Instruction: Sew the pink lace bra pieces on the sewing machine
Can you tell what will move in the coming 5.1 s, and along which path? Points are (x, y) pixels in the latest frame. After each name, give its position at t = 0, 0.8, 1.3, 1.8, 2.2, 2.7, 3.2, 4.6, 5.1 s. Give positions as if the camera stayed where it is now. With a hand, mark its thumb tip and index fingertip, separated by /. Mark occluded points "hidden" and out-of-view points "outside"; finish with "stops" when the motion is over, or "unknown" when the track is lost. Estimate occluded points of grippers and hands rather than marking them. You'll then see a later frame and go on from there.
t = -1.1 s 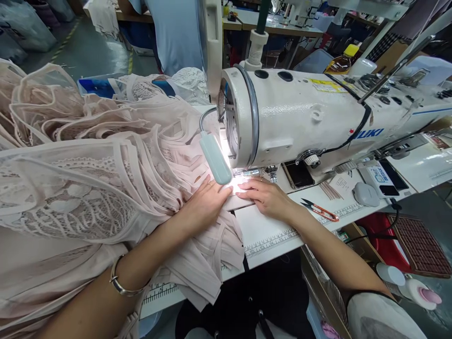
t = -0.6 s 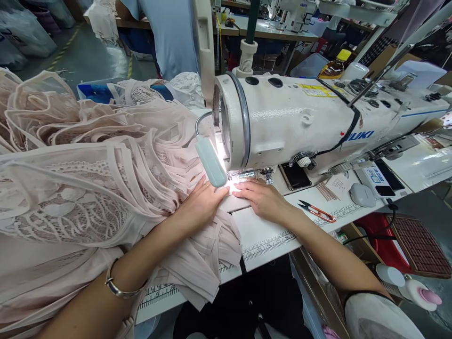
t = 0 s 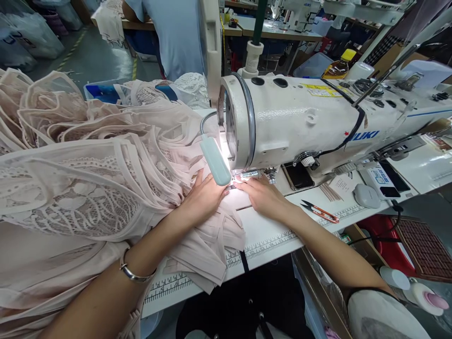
pink lace bra piece: (227, 218) (229, 219) (229, 217) (229, 216) (229, 214) (229, 213) (227, 200) hidden hidden
small pink fastener tab: hidden hidden hidden hidden hidden hidden hidden (336, 189) (247, 190)
left hand: (227, 188)/(229, 187) (223, 188)/(225, 192) (231, 188)/(230, 185) (231, 188)/(230, 181) (230, 187)/(229, 180) (230, 188)/(227, 181) (219, 182)/(213, 177) (223, 211)/(229, 201) (219, 204)/(234, 195)
right hand: (251, 191)/(233, 185) (251, 186)/(240, 185) (255, 189)/(239, 184) (254, 191)/(237, 184) (250, 190)/(236, 184) (248, 189)/(236, 184) (253, 185)/(243, 187) (337, 187)/(337, 187) (266, 201)/(258, 193)

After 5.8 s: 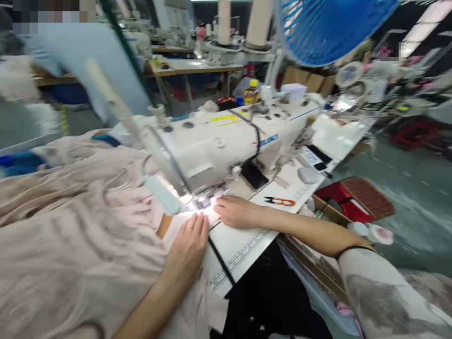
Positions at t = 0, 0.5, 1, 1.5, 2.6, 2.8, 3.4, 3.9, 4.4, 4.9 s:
pink lace bra piece: (175, 226) (178, 229) (175, 230) (173, 237) (170, 229) stops
left hand: (196, 235)/(207, 218) (195, 231)/(209, 214) (198, 232)/(211, 216) (201, 225)/(205, 225) (201, 224)/(208, 210) (201, 224)/(208, 210) (196, 223)/(205, 210) (191, 217)/(197, 219) (196, 219)/(205, 214) (198, 218)/(203, 219)
right hand: (217, 214)/(219, 215) (209, 206)/(212, 209) (211, 205)/(211, 209) (210, 210)/(207, 213) (213, 204)/(200, 205) (211, 204)/(199, 205) (216, 202)/(205, 205) (220, 205)/(205, 210) (219, 201)/(206, 207) (220, 204)/(210, 215)

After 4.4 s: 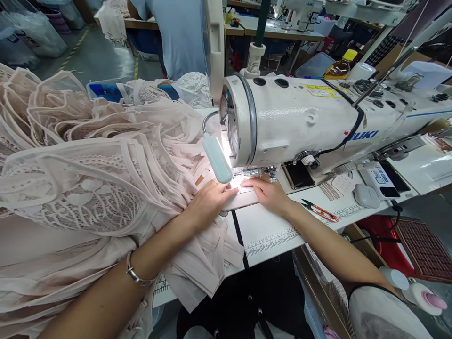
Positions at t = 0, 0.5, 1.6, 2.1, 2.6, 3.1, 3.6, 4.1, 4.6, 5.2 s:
pink lace bra piece: (201, 188) (202, 190) (199, 179) (197, 178) (193, 180) (199, 169) (200, 167) (197, 170) (196, 170) (191, 164)
left hand: (228, 192)/(236, 191) (231, 193)/(234, 196) (227, 192)/(229, 193) (228, 189)/(232, 183) (229, 188)/(228, 180) (229, 184)/(232, 178) (228, 184)/(232, 179) (228, 184)/(231, 178) (227, 184)/(229, 176) (221, 178)/(216, 175)
right hand: (255, 185)/(239, 185) (255, 188)/(241, 194) (252, 191)/(237, 192) (251, 190)/(235, 185) (252, 186)/(238, 182) (251, 187)/(243, 188) (255, 189)/(238, 180) (254, 187)/(236, 179) (252, 187)/(237, 180) (251, 184)/(242, 186)

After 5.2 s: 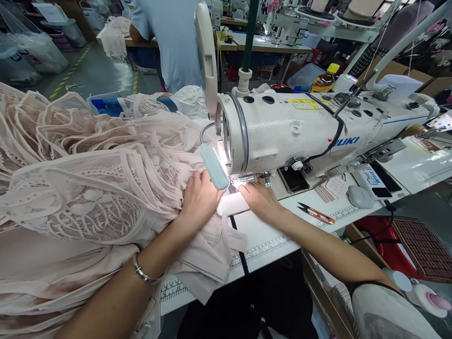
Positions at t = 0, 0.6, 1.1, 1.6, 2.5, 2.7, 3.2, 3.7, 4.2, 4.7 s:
pink lace bra piece: hidden (204, 210) (212, 204) (206, 204) (204, 203) (195, 198) (202, 195) (210, 197) stops
small pink fastener tab: hidden hidden hidden hidden hidden hidden (306, 185) (247, 196) (240, 199) (242, 199)
left hand: (218, 185)/(214, 182) (200, 240)/(204, 247) (200, 233)/(209, 230) (208, 229)/(202, 233) (207, 227)/(234, 225) (207, 217)/(223, 203) (217, 209)/(231, 199) (224, 211)/(234, 198) (223, 209)/(233, 197) (227, 213)/(239, 201)
right hand: (248, 189)/(240, 192) (226, 226)/(232, 222) (240, 232)/(240, 232) (237, 203)/(242, 206) (244, 221)/(241, 222) (302, 195)/(298, 194) (317, 186)/(304, 187) (248, 195)/(247, 189) (243, 193)/(243, 196) (243, 191)/(241, 195)

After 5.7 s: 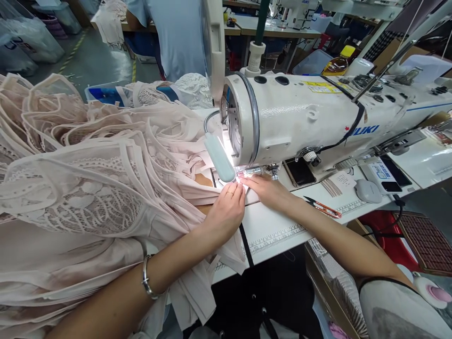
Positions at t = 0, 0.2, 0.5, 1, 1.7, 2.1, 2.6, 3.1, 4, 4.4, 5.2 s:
pink lace bra piece: (206, 195) (206, 195) (204, 194) (203, 193) (201, 194) (224, 221) (227, 223) (229, 225) (228, 219) stops
small pink fastener tab: (248, 190) (247, 190) (246, 191) (246, 191) (246, 192) (239, 187) (242, 188) (241, 187) (239, 189) (240, 194) (243, 195)
left hand: (238, 198)/(245, 187) (237, 199)/(244, 187) (238, 198)/(243, 186) (236, 196)/(242, 184) (233, 195)/(240, 184) (225, 186)/(228, 188) (230, 191)/(239, 191) (235, 194)/(234, 198) (223, 190)/(234, 188) (229, 188)/(231, 186) (234, 187)/(227, 188)
right hand: (252, 185)/(238, 181) (254, 185)/(237, 181) (251, 183)/(236, 181) (249, 182)/(237, 183) (249, 184)/(239, 183) (255, 190)/(237, 189) (256, 184)/(242, 184) (254, 190)/(242, 195) (255, 191)/(237, 191) (253, 189)/(236, 186) (252, 186)/(240, 182)

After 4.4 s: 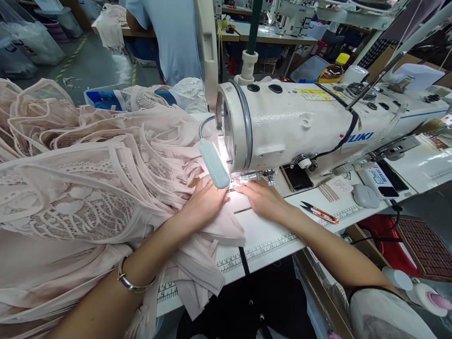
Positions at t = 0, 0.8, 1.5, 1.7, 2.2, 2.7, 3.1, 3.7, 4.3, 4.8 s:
pink lace bra piece: (225, 223) (228, 223) (228, 223) (229, 223) (228, 223) (227, 223) (227, 223) (235, 195) hidden hidden
pink lace bra piece: hidden hidden hidden hidden hidden hidden hidden (198, 203) (221, 203) (226, 209)
small pink fastener tab: (237, 199) (240, 200) (242, 196) (242, 196) (241, 196) (240, 194) (239, 194) (248, 197) hidden hidden
small pink fastener tab: hidden hidden hidden hidden hidden hidden hidden hidden (333, 187) (262, 196)
left hand: (226, 193)/(228, 190) (230, 192)/(224, 192) (226, 190)/(227, 184) (226, 190)/(226, 184) (225, 190)/(226, 184) (225, 190)/(226, 182) (225, 191)/(225, 184) (225, 216)/(235, 215) (217, 197)/(221, 198) (213, 220)/(218, 222)
right hand: (250, 194)/(233, 191) (249, 190)/(238, 187) (255, 193)/(236, 184) (254, 192)/(236, 185) (253, 192)/(237, 186) (249, 192)/(236, 185) (247, 190)/(237, 187) (251, 188)/(248, 186) (344, 188)/(339, 189) (281, 197)/(269, 190)

